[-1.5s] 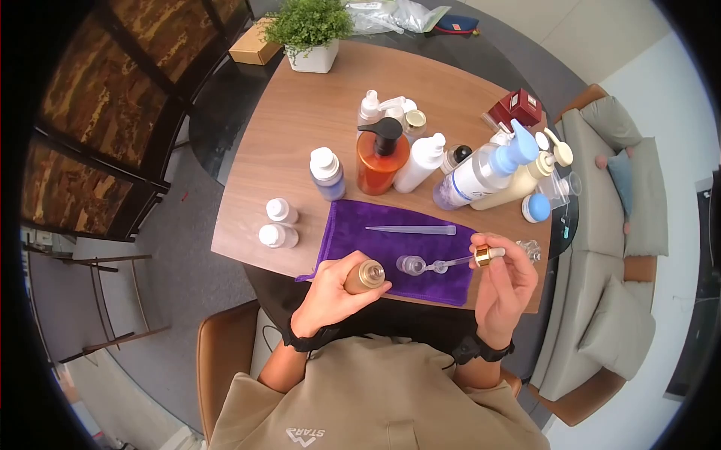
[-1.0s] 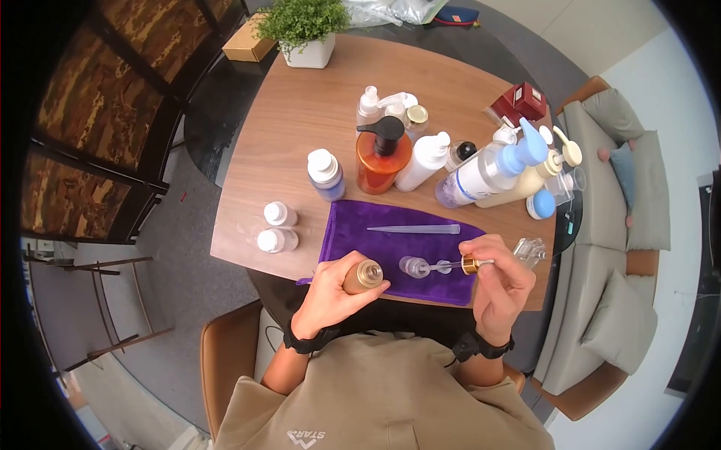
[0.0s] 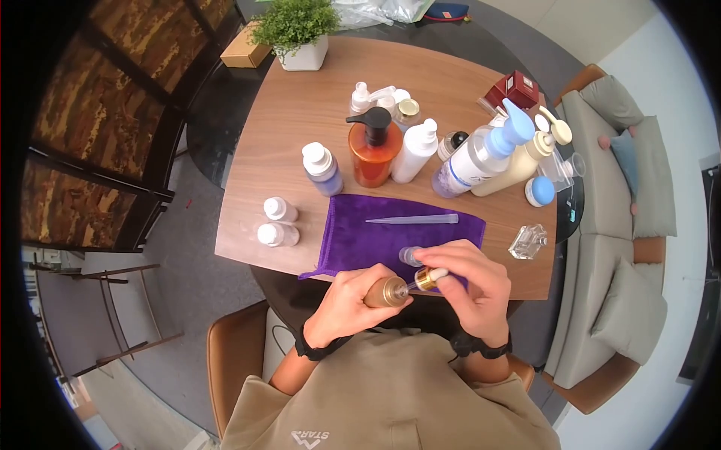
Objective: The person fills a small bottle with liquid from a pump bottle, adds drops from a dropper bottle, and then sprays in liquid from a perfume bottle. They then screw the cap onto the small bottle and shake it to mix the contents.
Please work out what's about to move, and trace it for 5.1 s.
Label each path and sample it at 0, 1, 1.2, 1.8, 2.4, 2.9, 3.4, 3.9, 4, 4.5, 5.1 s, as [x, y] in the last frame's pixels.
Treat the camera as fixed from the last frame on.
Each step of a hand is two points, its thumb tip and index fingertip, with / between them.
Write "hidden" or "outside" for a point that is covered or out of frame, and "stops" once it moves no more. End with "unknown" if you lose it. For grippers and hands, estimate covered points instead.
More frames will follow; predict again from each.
amber glass dropper bottle: [383, 292] [397, 308] [398, 311] [524, 238] [506, 214] stops
gold dropper cap with pipette: [425, 278] [417, 306] [414, 308] [527, 235] [517, 211] stops
small clear bottle: [410, 255] [410, 255] [410, 255] [410, 255] [410, 255] [402, 256] [406, 265] stops
left hand: [408, 302]/[395, 286] [415, 317]/[408, 300] [415, 320]/[409, 302] [385, 283]/[382, 269] [417, 268]/[414, 231] [409, 270]/[405, 242] [417, 280]/[419, 249] stops
right hand: [435, 274]/[428, 260] [423, 305]/[449, 305] [418, 310]/[443, 311] [534, 228]/[547, 248] [526, 204]/[540, 215] [447, 264]/[447, 246] [438, 269]/[437, 250] [434, 278]/[448, 262] [433, 274]/[452, 265] [433, 278]/[445, 267] [426, 272]/[438, 259]

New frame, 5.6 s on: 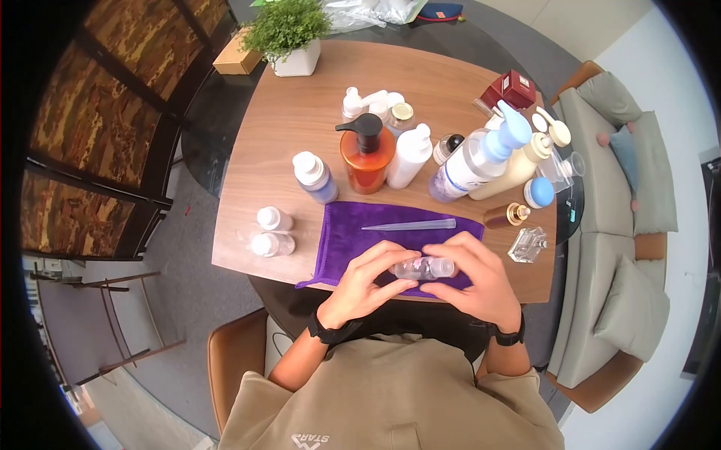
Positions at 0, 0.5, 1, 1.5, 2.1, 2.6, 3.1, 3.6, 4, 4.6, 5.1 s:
small clear bottle: [417, 269] [453, 240] [451, 237] [447, 251] [449, 237] [441, 246] [431, 272] [424, 269] [438, 258] stops
small translucent screw cap: [443, 268] [485, 259] [470, 262] [461, 260] [448, 270] [444, 268] [452, 270] [445, 287] [455, 275] [435, 286] [438, 284]
left hand: [414, 284]/[416, 254] [405, 271]/[402, 231] [403, 268]/[404, 237] [403, 267]/[407, 244] [404, 269]/[407, 246] [404, 269]/[406, 248] [415, 280]/[414, 251] [412, 283]/[410, 250] [406, 275]/[375, 279] stops
right hand: [428, 282]/[432, 254] [449, 261]/[460, 230] [446, 263]/[454, 233] [441, 270]/[449, 240] [440, 267]/[445, 239] [435, 275]/[436, 247] [431, 290]/[431, 254] [418, 286]/[418, 257] [429, 281]/[433, 248] [427, 281]/[425, 252] [430, 285]/[428, 254]

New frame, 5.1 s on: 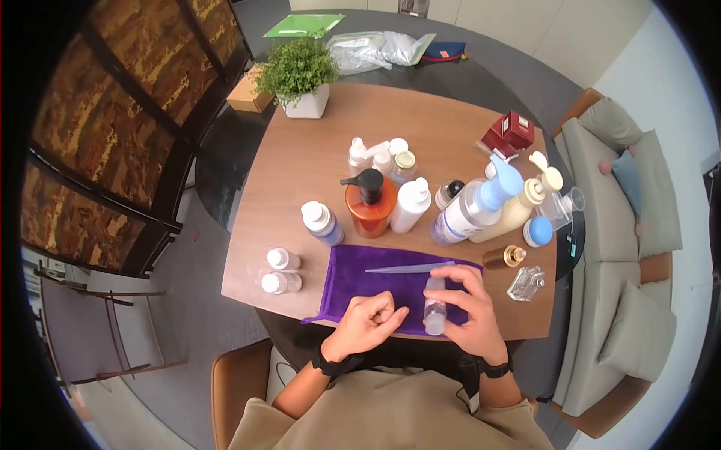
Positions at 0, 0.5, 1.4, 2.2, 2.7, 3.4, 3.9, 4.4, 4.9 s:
small clear bottle: [435, 301] [436, 307] [325, 277] [308, 277] stops
small translucent screw cap: [435, 324] [449, 306] [314, 281] [297, 277] stops
blue-tinted spray bottle: [326, 228] [326, 228] [326, 228] [326, 228] [322, 232] [317, 236] [347, 266] [380, 299] [402, 333]
white spray head with dip tube: [314, 214] [314, 214] [314, 214] [314, 214] [314, 214] [317, 218] [319, 251] [400, 320] [426, 330]
left hand: [404, 311]/[378, 318] [394, 319]/[365, 328] [369, 334]/[349, 337] [365, 334]/[352, 336] [371, 328]/[351, 333] [375, 326]/[353, 331] [378, 321]/[370, 325] [402, 317]/[377, 269] [422, 335]/[419, 306]
right hand: [428, 324]/[426, 296] [429, 318]/[431, 290] [325, 293]/[314, 271] [322, 286]/[306, 260] [317, 261]/[308, 245] [312, 250]/[299, 222] [315, 267]/[304, 242] [386, 339]/[374, 307] [402, 335]/[440, 329]

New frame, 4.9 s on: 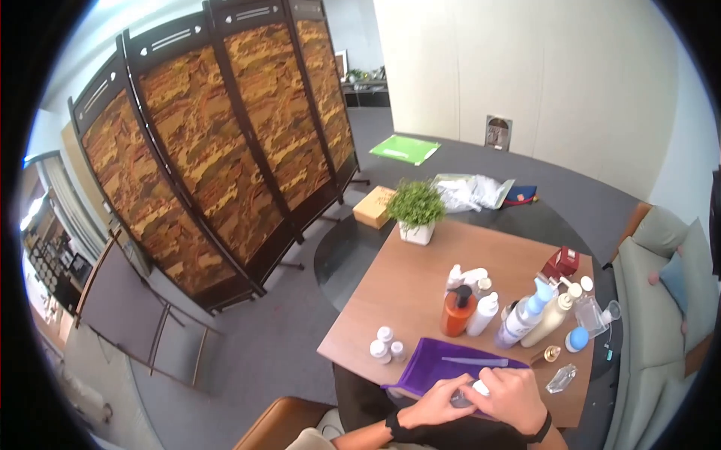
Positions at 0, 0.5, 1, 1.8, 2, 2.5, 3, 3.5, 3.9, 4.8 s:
blue-tinted spray bottle: [461, 398] [463, 400] [462, 402] [461, 383] [455, 376] stops
white spray head with dip tube: [481, 388] [486, 394] [492, 395] [528, 391] [542, 393] [507, 383] stops
tall clear plastic bottle: [383, 355] [383, 355] [383, 355] [383, 355] [383, 355] [383, 355] [383, 354] [385, 372] [455, 431] [471, 425]
wide whitish screw cap: [379, 349] [379, 349] [379, 349] [379, 349] [379, 349] [379, 349] [376, 347] [359, 358] [443, 421] [449, 422]
left hand: [474, 405]/[477, 383] [472, 412]/[476, 392] [471, 414]/[474, 396] [471, 401]/[467, 376] [470, 393]/[465, 373] [465, 393]/[462, 357] [381, 351]/[366, 331] [365, 362]/[362, 347] [448, 434]/[458, 413] [456, 435]/[465, 414]
right hand: [464, 391]/[490, 388] [482, 407]/[491, 386] [491, 411]/[489, 395] [520, 400]/[522, 384] [530, 403]/[537, 385] [499, 389]/[506, 373] [496, 391]/[502, 369] [499, 394]/[510, 373] [460, 438]/[456, 416] [465, 437]/[471, 408]

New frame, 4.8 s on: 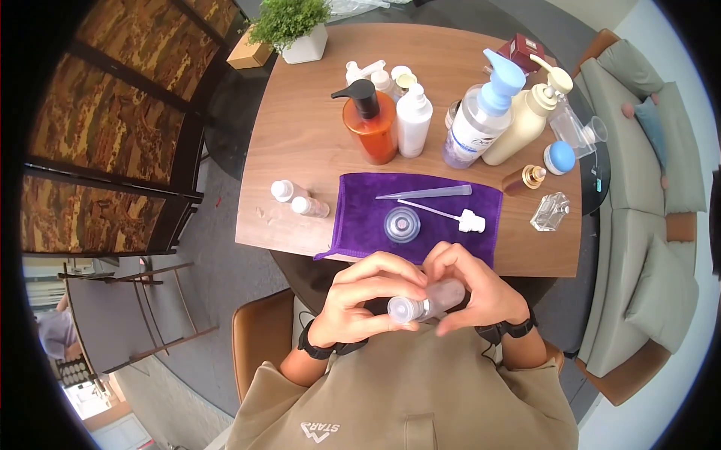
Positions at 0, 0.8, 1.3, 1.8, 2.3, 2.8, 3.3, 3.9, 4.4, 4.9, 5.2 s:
tall clear plastic bottle: [440, 298] [443, 286] [443, 281] [460, 249] [470, 233] [472, 224] [472, 227] [473, 227] [468, 227] stops
wide whitish screw cap: [402, 309] [395, 294] [392, 290] [343, 249] [359, 233] stops
left hand: [417, 330]/[422, 295] [418, 316]/[408, 278] [415, 310]/[403, 273] [358, 261]/[351, 233] [366, 228]/[370, 226] stops
right hand: [432, 328]/[429, 280] [437, 314]/[427, 262] [435, 302]/[429, 266] [462, 266]/[453, 231] [462, 253]/[471, 213] [463, 239]/[477, 192] [457, 247]/[477, 194] [457, 248]/[477, 194] [451, 249]/[469, 195] [446, 247]/[459, 191] [445, 244]/[453, 189]

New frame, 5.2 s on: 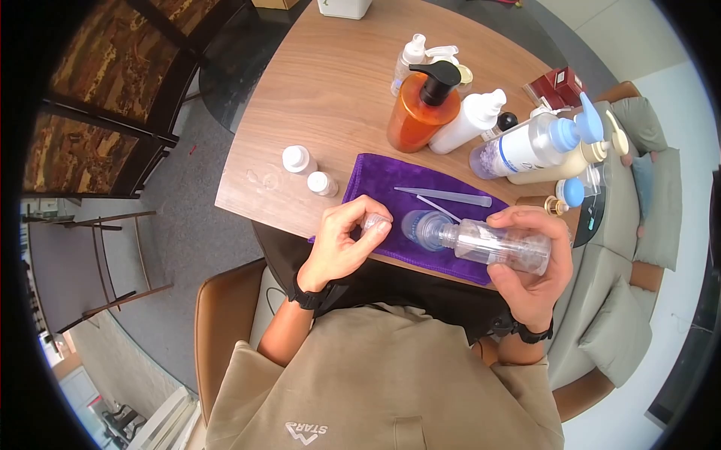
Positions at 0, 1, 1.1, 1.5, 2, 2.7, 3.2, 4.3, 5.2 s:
left hand: [385, 223]/[385, 221] [387, 222]/[387, 220] [386, 223]/[386, 220] [390, 224]/[386, 220] [391, 225]/[387, 220] [388, 225]/[387, 222] [389, 226]/[386, 221] [391, 226]/[387, 221] [390, 225]/[389, 206]
right hand: [487, 266]/[516, 216] [485, 264]/[508, 214] [485, 263]/[509, 210] [483, 263]/[496, 210] [478, 258]/[486, 204] [477, 257]/[486, 206] [481, 261]/[491, 211] [484, 260]/[495, 214] [499, 273]/[527, 237]

